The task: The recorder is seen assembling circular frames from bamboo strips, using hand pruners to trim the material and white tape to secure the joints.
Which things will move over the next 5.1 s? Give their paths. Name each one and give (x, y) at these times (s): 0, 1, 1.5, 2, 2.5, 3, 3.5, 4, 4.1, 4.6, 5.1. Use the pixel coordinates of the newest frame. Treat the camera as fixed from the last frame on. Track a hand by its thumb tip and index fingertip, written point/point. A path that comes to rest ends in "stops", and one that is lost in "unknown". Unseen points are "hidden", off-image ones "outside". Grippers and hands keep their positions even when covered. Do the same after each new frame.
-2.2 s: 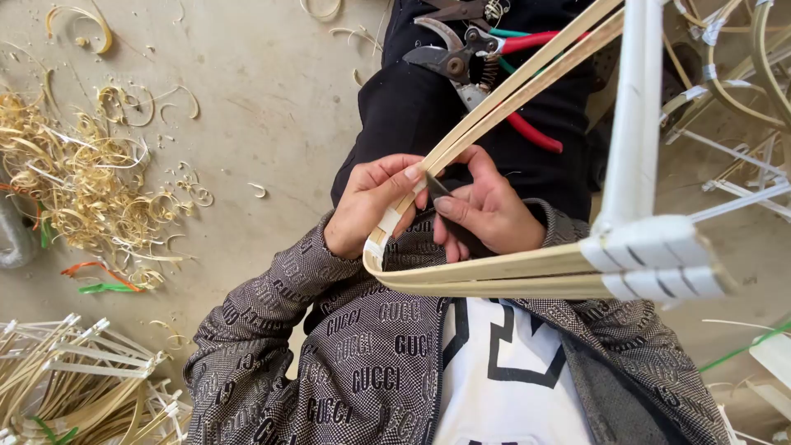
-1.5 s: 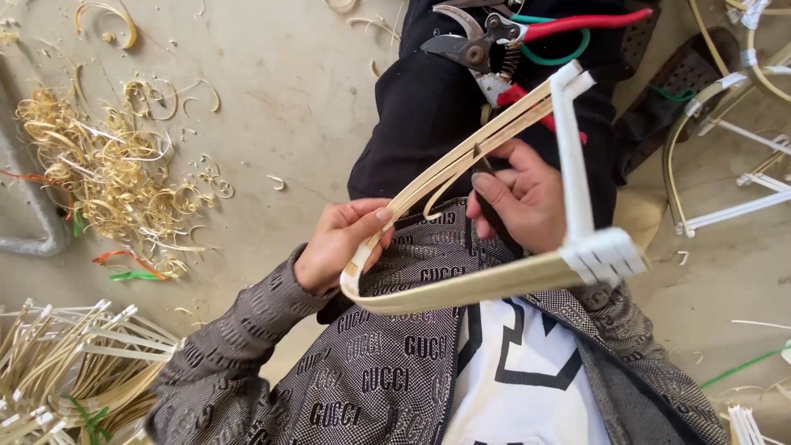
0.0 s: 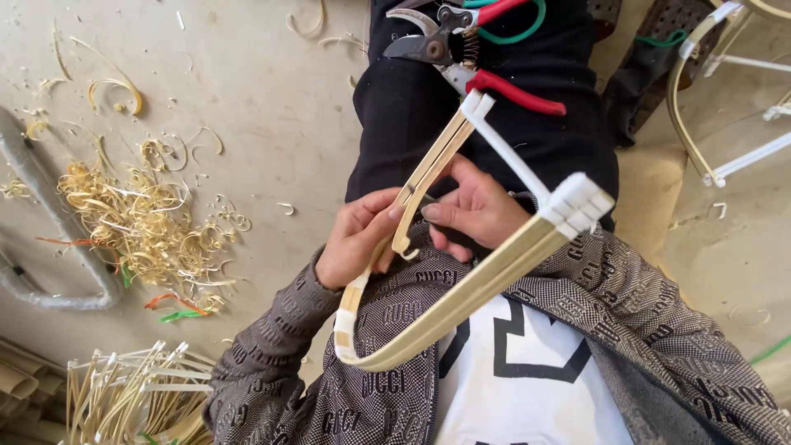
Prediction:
U-shaped bamboo frame with white crossbar: (470, 235) (475, 281) (469, 306) (480, 291) (443, 203) (302, 141) (324, 141) (389, 61) (396, 59) outside outside
knife with wooden handle: (447, 225) hidden hidden hidden hidden hidden hidden (468, 221) stops
long curled bamboo shaving: hidden (510, 211) (542, 195) (536, 191) (459, 111) (479, 88) outside (383, 22) (383, 22) (360, 41) (107, 105)
left hand: (396, 207)/(417, 196) (369, 242)/(391, 228) (372, 262)/(395, 259) (376, 250)/(401, 230) (380, 215)/(404, 199) (386, 177)/(414, 166) (323, 160)/(350, 130) (281, 141)/(283, 102) (291, 136)/(285, 91) (378, 101)/(366, 58) (179, 120)/(72, 107)
right hand: (429, 208)/(423, 180) (457, 212)/(454, 151) (471, 198)/(456, 187) (470, 190)/(454, 170) (462, 175)/(458, 127) (465, 75)/(431, 27) (427, 74)/(412, 9) (462, 147)/(437, 96) (479, 128)/(469, 84) outside (467, 94)/(448, 61)

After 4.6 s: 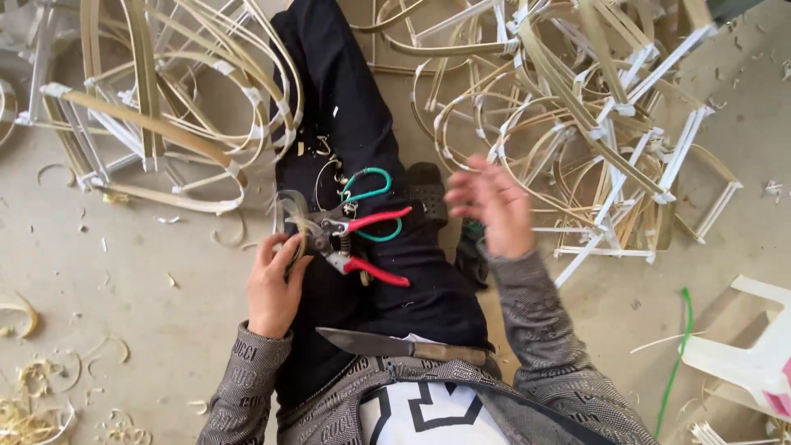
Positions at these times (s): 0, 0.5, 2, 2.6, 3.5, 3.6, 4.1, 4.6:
U-shaped bamboo frame with white crossbar: (146, 146) (146, 146) (134, 195) (124, 192) (135, 198) (139, 200) (163, 244) (174, 242)
U-shaped bamboo frame with white crossbar: hidden hidden (444, 25) (513, 94) (507, 135) (518, 134) (566, 175) (555, 204)
U-shaped bamboo frame with white crossbar: hidden hidden hidden outside (414, 14) (409, 19) (476, 63) (441, 100)
long curled bamboo shaving: (292, 225) (86, 292) (83, 243) stops
left hand: (307, 259)/(297, 234) (140, 300)/(49, 299) (199, 200)/(198, 182) (191, 208)/(189, 188) (193, 213)/(190, 194) (193, 216)/(190, 196) (177, 258)/(176, 242) (174, 255)/(174, 243)
right hand: (481, 178)/(472, 160) (362, 241)/(348, 226) (393, 63)/(393, 60) (578, 13)/(560, 8) (567, 81)/(553, 73) (588, 85)/(576, 70) (649, 144)/(650, 138) (619, 183)/(612, 175)

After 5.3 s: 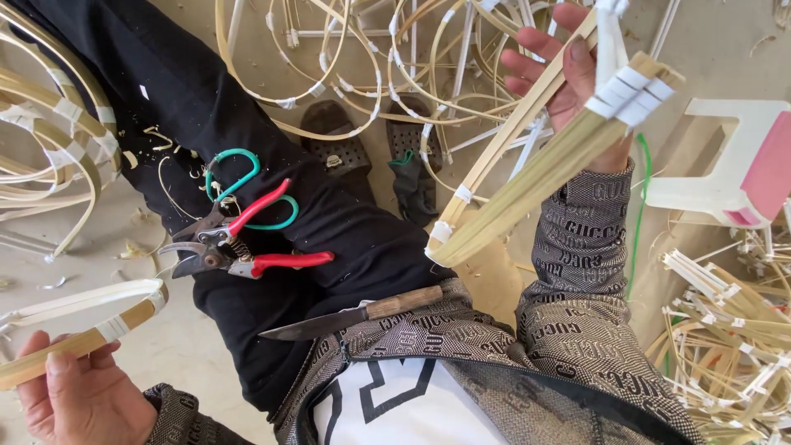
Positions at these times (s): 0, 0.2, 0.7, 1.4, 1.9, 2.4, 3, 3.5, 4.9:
U-shaped bamboo frame with white crossbar: (74, 328) (74, 344) (85, 266) stops
U-shaped bamboo frame with white crossbar: (556, 142) (538, 142) (406, 187) (289, 153) (318, 177) (224, 213) (198, 231) (347, 169) (295, 182)
knife with wooden handle: (352, 315) (352, 315) (352, 315) (352, 315) (352, 315) (352, 315) (342, 298) (331, 279) (367, 249)
left hand: (66, 364)/(53, 349) (91, 361)/(76, 348) (309, 235)/(312, 204) (293, 224)/(298, 202) (264, 238)/(264, 217) (202, 282)/(192, 253) (176, 309)/(167, 276) (239, 296)/(233, 258) (243, 308)/(251, 269)
right hand: (582, 48)/(565, 15) (564, 43)/(545, 20) (388, 66)/(373, 76) (274, 207)/(262, 182) (241, 225)/(230, 206) (274, 280)/(249, 262) (300, 288)/(276, 288) (263, 277)/(230, 222) (272, 203)/(244, 181)

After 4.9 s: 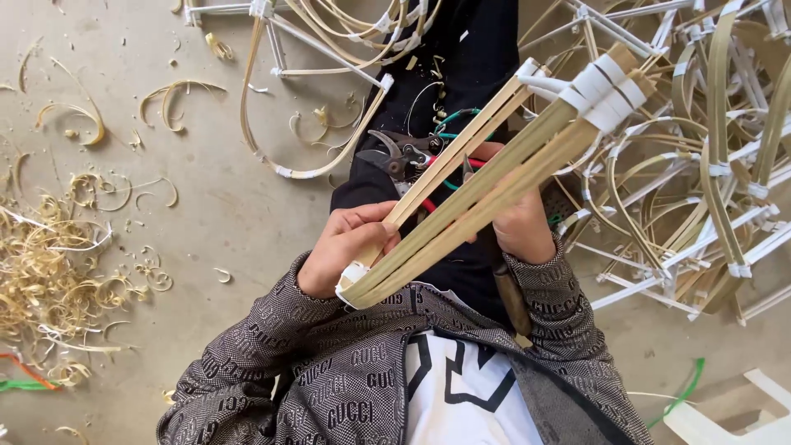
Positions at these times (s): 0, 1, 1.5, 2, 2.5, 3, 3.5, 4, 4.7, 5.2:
U-shaped bamboo frame with white crossbar: (494, 179) (500, 184) (493, 180) (488, 210) (483, 226) (436, 299) (497, 320) (498, 330) (497, 344) (454, 367)
knife with wooden handle: (501, 266) (506, 274) (500, 272) (505, 291) (469, 275) (453, 293) (440, 308) (437, 319) (440, 303) hidden
left hand: (390, 227)/(411, 206) (391, 223)/(412, 206) (394, 223)/(413, 206) (403, 231)/(423, 221) (403, 234)/(419, 235) (380, 283)/(399, 278) (399, 277)/(417, 272) (393, 289)/(413, 284) (384, 309)/(408, 296) (358, 332)/(384, 318)
right hand: (480, 179)/(473, 149) (468, 184)/(462, 158) (456, 195)/(455, 168) (462, 211)/(455, 183) (444, 240)/(443, 212) (435, 273)/(427, 258) (417, 290)/(416, 257) (421, 297)/(421, 261) (438, 295)/(443, 261) (451, 287)/(457, 300)

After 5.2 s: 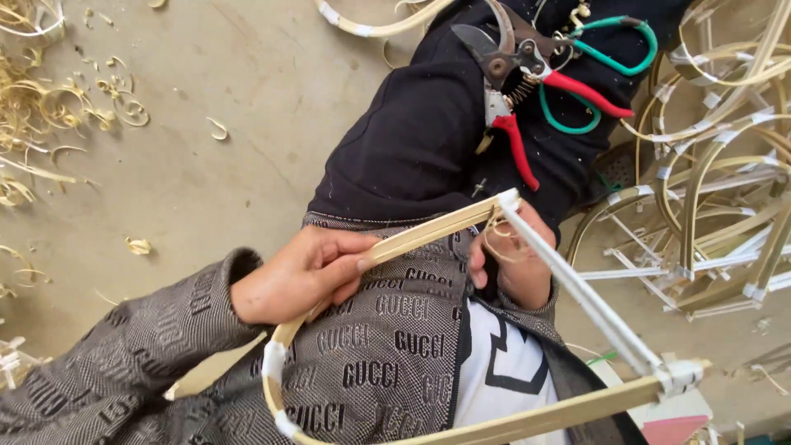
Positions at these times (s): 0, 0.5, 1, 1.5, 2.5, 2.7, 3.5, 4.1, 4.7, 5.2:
U-shaped bamboo frame with white crossbar: (470, 334) (481, 337) (431, 303) (439, 169) (394, 61) (354, 37) (354, 52) (482, 36) (491, 97) (501, 219)
knife with wooden handle: hidden hidden hidden hidden hidden hidden hidden (587, 178) (510, 225) (466, 213)
left hand: (369, 262)/(400, 249) (376, 264)/(407, 247) (347, 238)/(377, 228) (336, 182)/(362, 169) (344, 131)/(366, 118) (349, 114)/(376, 110) (416, 123)/(450, 110) (442, 115)/(487, 74) (417, 99)/(436, 111) (424, 165)/(437, 171)
right hand: (478, 230)/(479, 246) (466, 239)/(463, 257) (475, 200)/(472, 193) (492, 162)/(473, 116) (481, 125)/(525, 52) (488, 95)/(521, 14) (626, 38)/outside (687, 62)/outside (508, 150)/(488, 132) (457, 180)/(438, 166)

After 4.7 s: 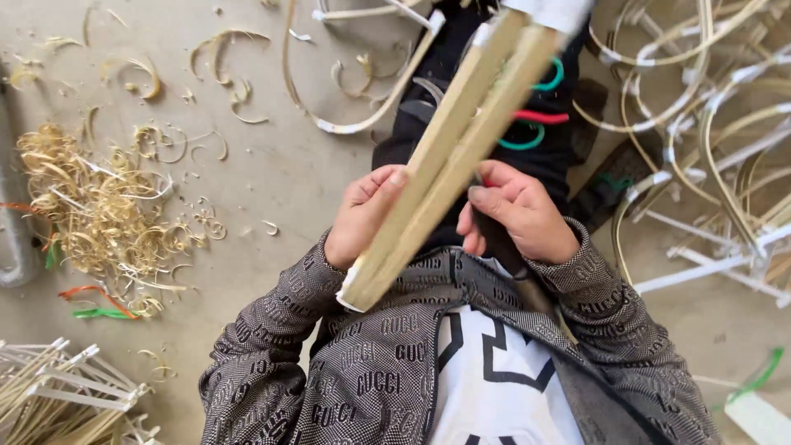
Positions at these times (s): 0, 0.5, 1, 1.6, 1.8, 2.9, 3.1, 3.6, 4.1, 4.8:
U-shaped bamboo frame with white crossbar: (451, 155) (501, 251) (474, 255) (461, 231) (476, 249) (463, 124) (444, 130) (484, 130) (512, 129) (495, 149)
knife with wooden handle: (507, 253) (468, 254) (463, 227) (451, 234) (446, 237) (497, 259) (503, 269) (498, 264) (500, 267) (479, 247)
left hand: (392, 175)/(413, 179) (412, 222)/(431, 224) (407, 230)/(423, 238) (407, 222)/(424, 231) (403, 225)/(421, 232) (393, 157)/(399, 117) (392, 154)/(398, 115) (431, 227)/(415, 158) (447, 260)/(442, 195) (437, 268)/(435, 200)
right hand: (477, 190)/(460, 181) (448, 227)/(433, 220) (456, 219)/(444, 222) (462, 219)/(456, 202) (441, 230)/(428, 222) (479, 214)/(462, 187) (478, 215)/(460, 188) (479, 208)/(464, 178) (481, 211)/(467, 182) (465, 208)/(448, 174)

